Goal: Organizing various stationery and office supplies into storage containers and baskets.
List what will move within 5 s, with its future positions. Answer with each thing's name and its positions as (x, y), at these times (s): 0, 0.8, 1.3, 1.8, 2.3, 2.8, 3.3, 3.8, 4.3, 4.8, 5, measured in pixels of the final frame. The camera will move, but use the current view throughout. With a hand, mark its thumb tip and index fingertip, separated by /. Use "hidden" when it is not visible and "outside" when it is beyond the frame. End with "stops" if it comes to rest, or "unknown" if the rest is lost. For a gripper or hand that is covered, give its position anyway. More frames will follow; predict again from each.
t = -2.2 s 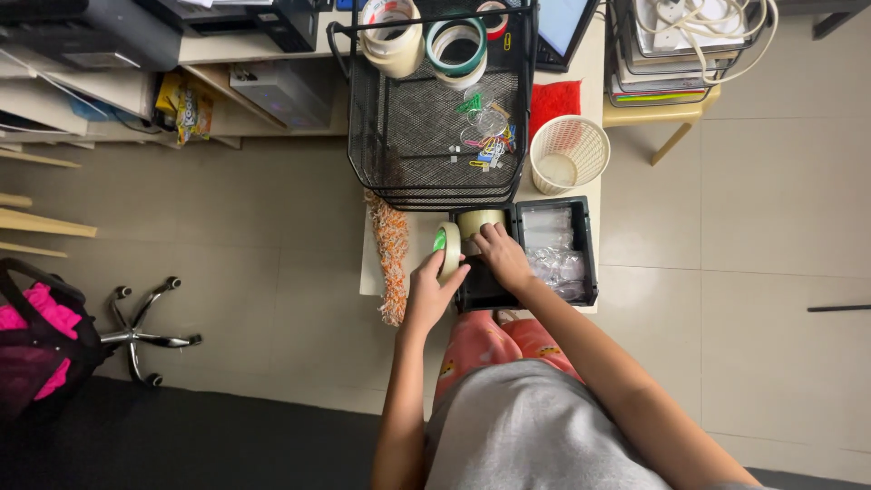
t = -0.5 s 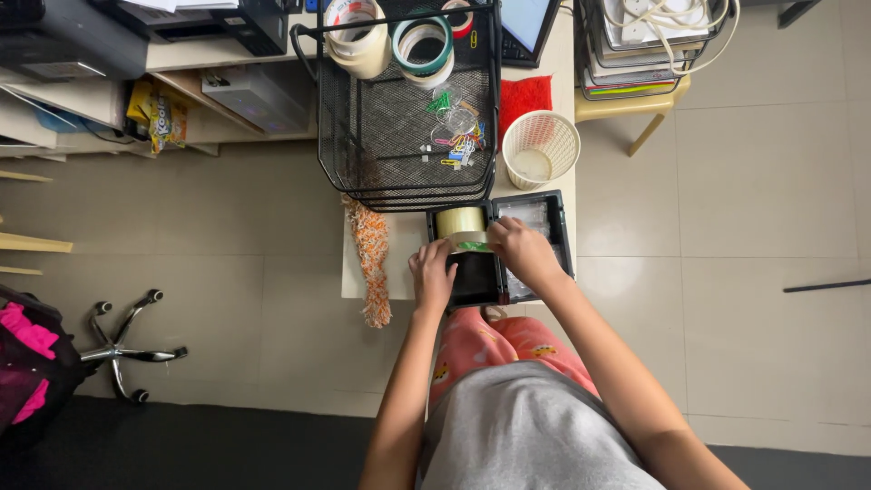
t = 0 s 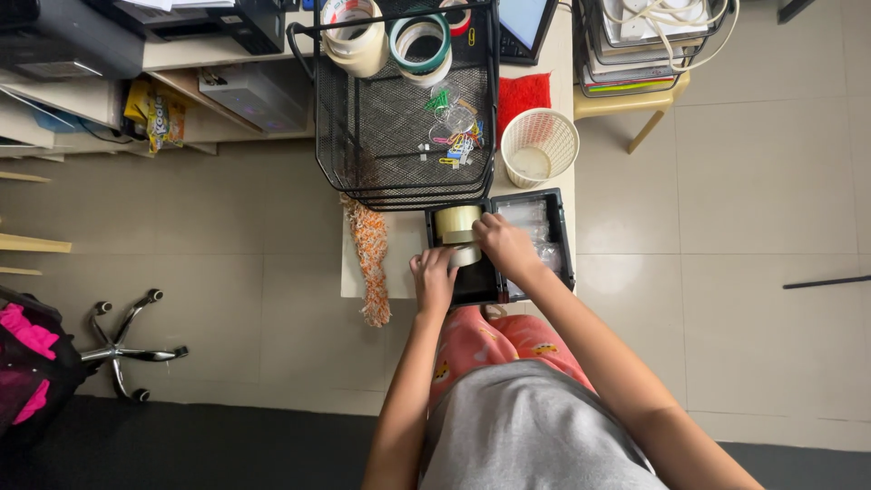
clear tape roll with green core: (464, 255) (462, 259) (462, 256) (461, 253) (471, 257) (481, 261) stops
stack of cream masking tape rolls: (354, 35) (354, 35) (354, 35) (354, 35) (354, 35) (354, 35) (372, 40) (378, 67) (384, 105) (405, 134) (416, 146)
left hand: (457, 269)/(452, 250) (457, 271)/(453, 254) (456, 268)/(453, 258) (456, 265)/(452, 261) (450, 258)/(445, 249) (394, 110)/(378, 69) (386, 85)/(381, 67) (386, 105)/(386, 95) (398, 127)/(399, 112) (401, 138)/(428, 141) (412, 151)/(439, 141)
right hand: (478, 240)/(481, 233) (474, 265)/(467, 249) (481, 268)/(476, 253) (473, 273)/(466, 263) (452, 258)/(450, 247) (412, 147)/(407, 131) (406, 111)/(398, 100) (414, 109)/(425, 92) (401, 125)/(407, 105) (407, 178)/(421, 99) (422, 193)/(430, 108)

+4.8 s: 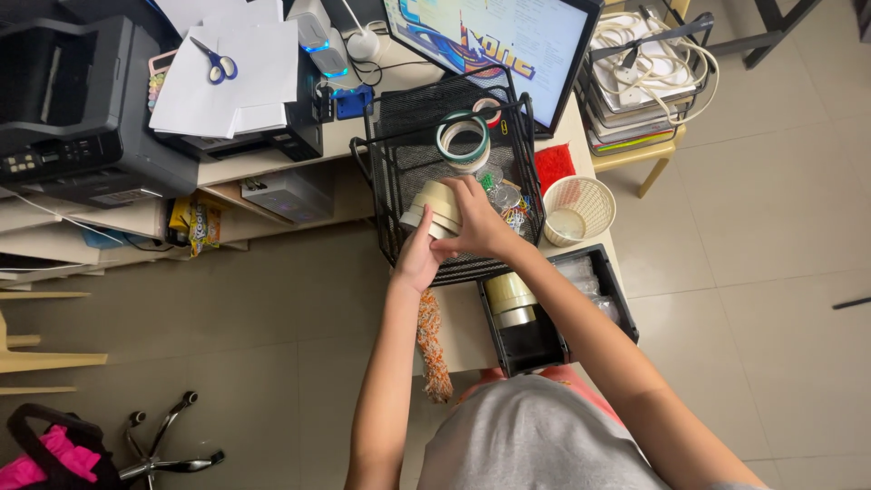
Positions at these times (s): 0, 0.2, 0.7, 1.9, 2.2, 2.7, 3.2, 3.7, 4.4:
clear tape roll with green core: (514, 316) (514, 316) hidden (495, 288) (499, 299) (515, 340) (516, 340) (509, 337) (508, 339)
stack of cream masking tape rolls: (434, 210) (447, 220) (512, 276) (546, 286) (545, 286) (514, 302) (508, 314) (513, 314) (505, 312)
left hand: (426, 210)/(449, 209) (438, 221)/(460, 209) (502, 280)/(521, 267) (485, 293)/(497, 292) (490, 301)/(499, 303) (501, 346)/(516, 340) (503, 345)/(516, 343) (497, 341)/(509, 338) (495, 343)/(507, 342)
right hand: (437, 245)/(443, 177) (453, 258)/(453, 185) (515, 303)/(510, 244) (540, 302)/(543, 254) (540, 302)/(536, 254) (516, 314)/(495, 279) (519, 337)/(486, 300) (518, 327)/(498, 293) (523, 319)/(511, 293)

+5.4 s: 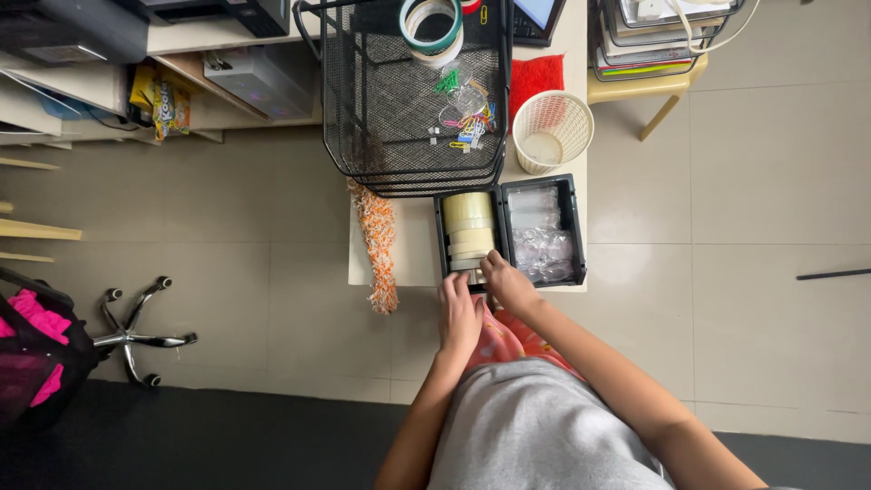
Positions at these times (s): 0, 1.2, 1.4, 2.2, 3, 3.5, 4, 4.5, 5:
clear tape roll with green core: (474, 276) (489, 290) stops
stack of green and white tape rolls: (431, 30) (431, 30) (443, 19) (413, 46) (497, 213) (485, 280) (484, 280) (479, 257) (553, 252)
small red tape roll: (470, 4) (470, 4) outside (465, 38) (516, 200) (495, 262) (490, 263) (521, 245) (585, 241)
left hand: (481, 298)/(465, 278) (447, 118)/(446, 84) (440, 63)/(451, 33) (433, 83)/(419, 78) (491, 224)/(495, 194) (454, 274)/(468, 269) (457, 277)/(469, 269) (468, 254)/(473, 248) (535, 235)/(543, 232)
right hand: (488, 286)/(485, 269) (488, 86)/(479, 67) (493, 40)/outside (465, 65)/(471, 50) (490, 248)/(517, 197) (493, 298)/(493, 258) (492, 299)/(486, 261) (514, 262)/(519, 257) (544, 273)/(578, 241)

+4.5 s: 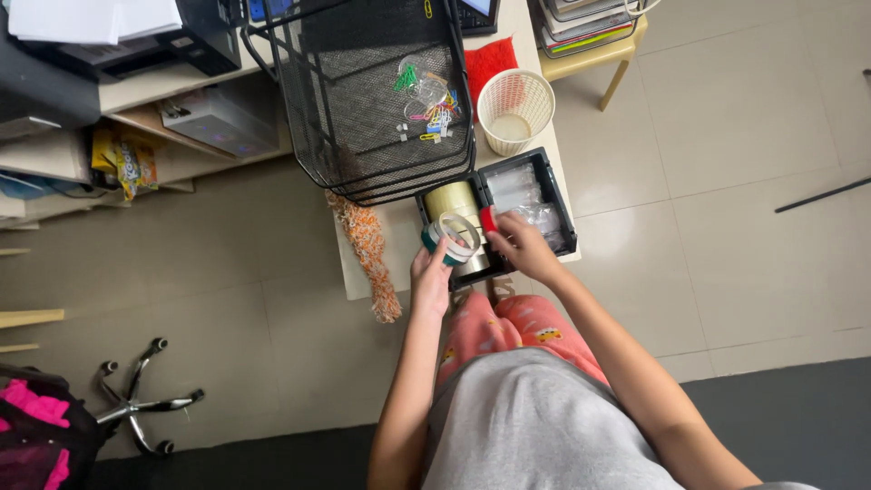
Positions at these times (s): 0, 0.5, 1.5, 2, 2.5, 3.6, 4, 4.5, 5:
stack of green and white tape rolls: (450, 240) (519, 221) (522, 194) (525, 189) (532, 191) (532, 199) stops
small red tape roll: (489, 220) (548, 202) (537, 168) (549, 166) (553, 170) (555, 177) (551, 173) stops
left hand: (443, 241)/(447, 235) (505, 210)/(513, 206) (516, 217)/(504, 198) (523, 208)/(504, 172) (519, 206)/(517, 176) (517, 206)/(514, 167) (522, 202)/(514, 169) stops
right hand: (487, 239)/(492, 233) (518, 243)/(543, 205) (541, 199)/(536, 166) (534, 205)/(540, 170) (543, 202)/(549, 173) (544, 201)/(548, 186) (541, 201)/(546, 178) stops

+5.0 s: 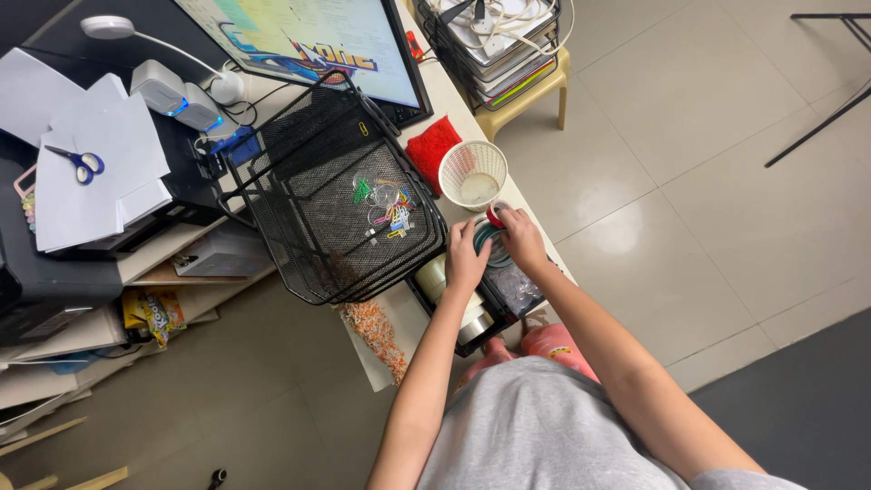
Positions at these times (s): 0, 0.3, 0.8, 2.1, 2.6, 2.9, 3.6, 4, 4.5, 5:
stack of green and white tape rolls: (489, 241) (494, 241) (490, 244) (494, 251) (505, 249) (509, 245) (509, 243) (509, 242) (487, 247) (482, 253)
small red tape roll: (497, 215) (495, 210) (493, 217) (487, 216) (528, 219) (545, 219) (537, 230) (533, 230) (489, 248) (483, 255)
left hand: (487, 241)/(472, 217) (473, 235)/(475, 220) (490, 253)/(475, 225) (476, 241)/(477, 237) (507, 254)/(508, 223) (512, 274)/(519, 225) (516, 267)/(520, 228) (513, 264)/(520, 232) (489, 273)/(469, 239) (484, 275)/(474, 256)
right hand: (505, 233)/(500, 217) (501, 228)/(500, 215) (501, 234)/(498, 221) (496, 238)/(490, 217) (523, 231)/(531, 219) (537, 230)/(547, 221) (533, 242)/(540, 228) (530, 240)/(536, 227) (494, 259)/(493, 251) (503, 260)/(493, 255)

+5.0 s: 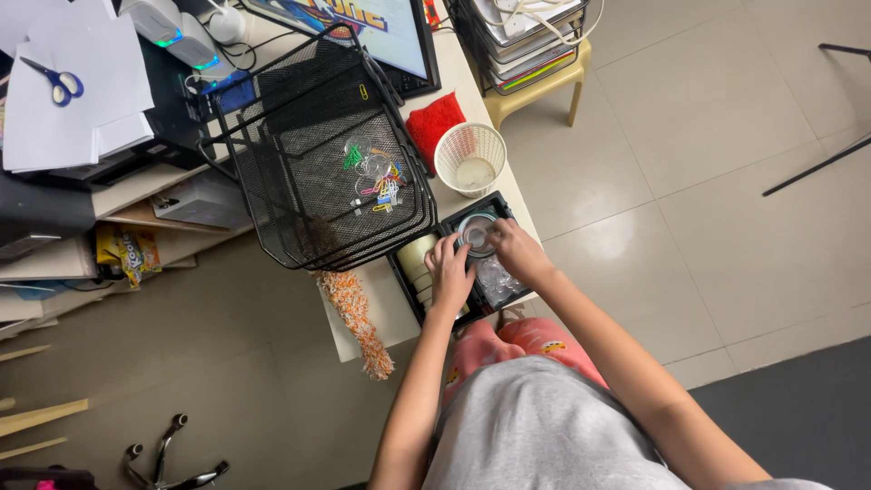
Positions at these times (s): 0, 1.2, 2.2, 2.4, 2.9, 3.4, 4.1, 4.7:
small clear round plastic container: (376, 166) (378, 181) (370, 165) (364, 161) (384, 177) (432, 185) (499, 244) (518, 267)
left hand: (475, 266)/(468, 246) (374, 210)/(360, 196) (331, 192)/(342, 182) (334, 187)/(344, 170) (355, 187)/(365, 170) (405, 197)/(412, 186) (485, 229)/(501, 219) (459, 234)/(473, 228)
right hand: (497, 253)/(487, 247) (383, 181)/(366, 165) (363, 170)/(363, 157) (361, 160)/(361, 153) (384, 174)/(377, 163) (432, 186)/(422, 166) (504, 246)/(501, 234) (519, 263)/(515, 256)

